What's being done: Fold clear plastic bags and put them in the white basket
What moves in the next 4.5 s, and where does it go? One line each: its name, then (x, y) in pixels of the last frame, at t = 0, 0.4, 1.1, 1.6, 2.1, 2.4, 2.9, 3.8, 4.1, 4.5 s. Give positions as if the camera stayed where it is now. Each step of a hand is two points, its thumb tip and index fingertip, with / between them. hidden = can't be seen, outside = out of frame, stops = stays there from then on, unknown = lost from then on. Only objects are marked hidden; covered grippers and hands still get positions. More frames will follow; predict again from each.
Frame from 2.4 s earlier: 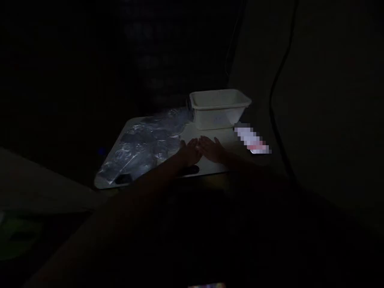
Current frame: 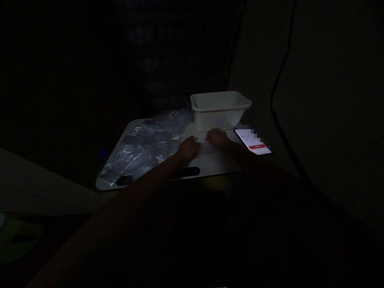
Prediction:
folded clear plastic bag: (204, 146) (205, 140) (206, 133) (216, 111) (219, 97) (220, 104) (209, 116) (205, 116) (205, 118) (208, 118)
left hand: (197, 143)/(196, 140) (198, 138)/(196, 140) (199, 136)/(197, 138) (187, 110)/(187, 113) (196, 109)/(191, 107) (198, 118)/(194, 110) stops
right hand: (207, 139)/(207, 140) (206, 130)/(205, 130) (209, 130)/(211, 133) (222, 107)/(223, 113) (224, 94)/(228, 101) (223, 103)/(230, 108) (213, 116)/(217, 118) (203, 123)/(200, 128) (201, 123)/(199, 128) (209, 110)/(205, 112)

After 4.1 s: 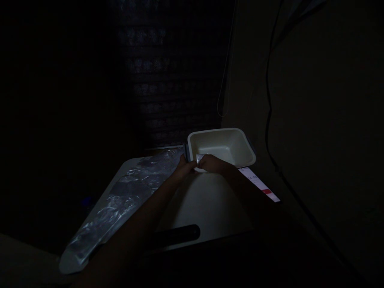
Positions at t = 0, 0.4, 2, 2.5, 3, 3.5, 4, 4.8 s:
folded clear plastic bag: (203, 161) (206, 161) hidden (210, 159) (206, 153) hidden hidden hidden
left hand: (197, 164)/(192, 155) (198, 164)/(192, 155) (199, 164)/(195, 155) (199, 162)/(195, 154) (196, 151)/(194, 150) (192, 149)/(191, 149) (172, 179)/(173, 178) (178, 192)/(177, 191)
right hand: (200, 167)/(198, 171) (207, 153)/(203, 154) unknown

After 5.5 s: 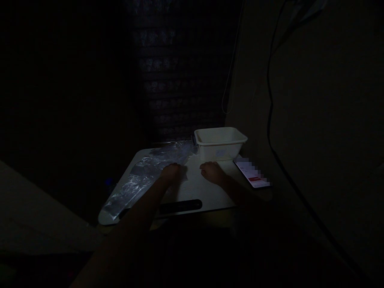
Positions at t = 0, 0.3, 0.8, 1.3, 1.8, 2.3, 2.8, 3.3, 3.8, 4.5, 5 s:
clear plastic bag: (182, 171) (182, 174) (187, 172) (204, 168) (200, 171) (204, 174) (204, 172) (199, 170) stops
left hand: (183, 173)/(180, 174) (176, 174)/(177, 174) (185, 170)/(186, 167) (193, 163)/(196, 166) (197, 160)/(197, 161) (205, 172)/(202, 162) (195, 170)/(196, 172) (189, 160)/(189, 162) (186, 159)/(186, 160) (189, 158)/(189, 159) (182, 167)/(183, 169)
right hand: (203, 172)/(200, 171) (189, 181)/(186, 177) (191, 167)/(191, 169) (215, 157)/(213, 152) (207, 162)/(206, 162) (211, 161)/(208, 162) (213, 161)/(210, 163) (216, 163)/(213, 163) (222, 161)/(217, 160) (205, 177)/(199, 176) (218, 172)/(218, 174)

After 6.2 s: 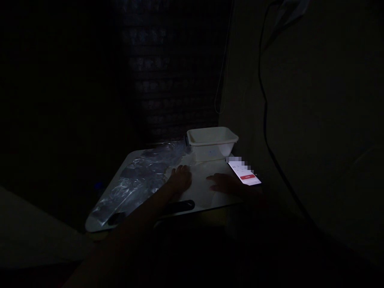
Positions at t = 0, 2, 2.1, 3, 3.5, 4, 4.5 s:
left hand: (191, 182)/(190, 176) (219, 204)/(217, 186) (220, 203)/(217, 186) (194, 180)/(193, 173) (180, 174)/(176, 179) (179, 168)/(176, 164) (183, 164)/(181, 162)
right hand: (211, 188)/(207, 179) (221, 170)/(220, 164) (218, 168)/(218, 163) (212, 172)/(211, 173) (214, 173)/(209, 173) (196, 192)/(190, 190) (189, 194)/(186, 187)

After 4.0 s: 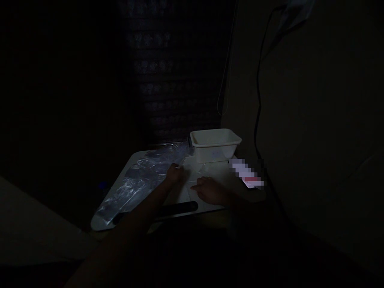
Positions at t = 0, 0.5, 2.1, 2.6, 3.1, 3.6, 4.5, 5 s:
left hand: (182, 169)/(179, 165) (186, 165)/(184, 163) (193, 198)/(194, 186) (207, 195)/(205, 184) (212, 195)/(208, 190) (212, 195)/(208, 190) (212, 191)/(206, 184) (205, 189)/(206, 180)

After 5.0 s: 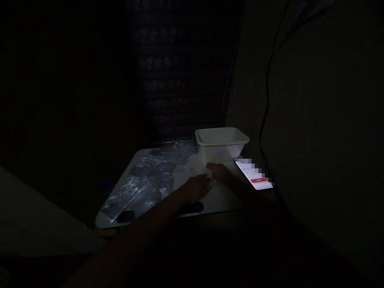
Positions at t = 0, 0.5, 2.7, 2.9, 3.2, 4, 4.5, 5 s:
left hand: (211, 189)/(212, 180) (193, 223)/(205, 191) (192, 179)/(190, 184) (197, 180)/(198, 178) (214, 190)/(212, 179) (203, 183)/(201, 172) (208, 188)/(200, 175) (201, 180)/(201, 171)
right hand: (213, 173)/(205, 169) (231, 172)/(221, 167) (228, 177)/(223, 173) unknown

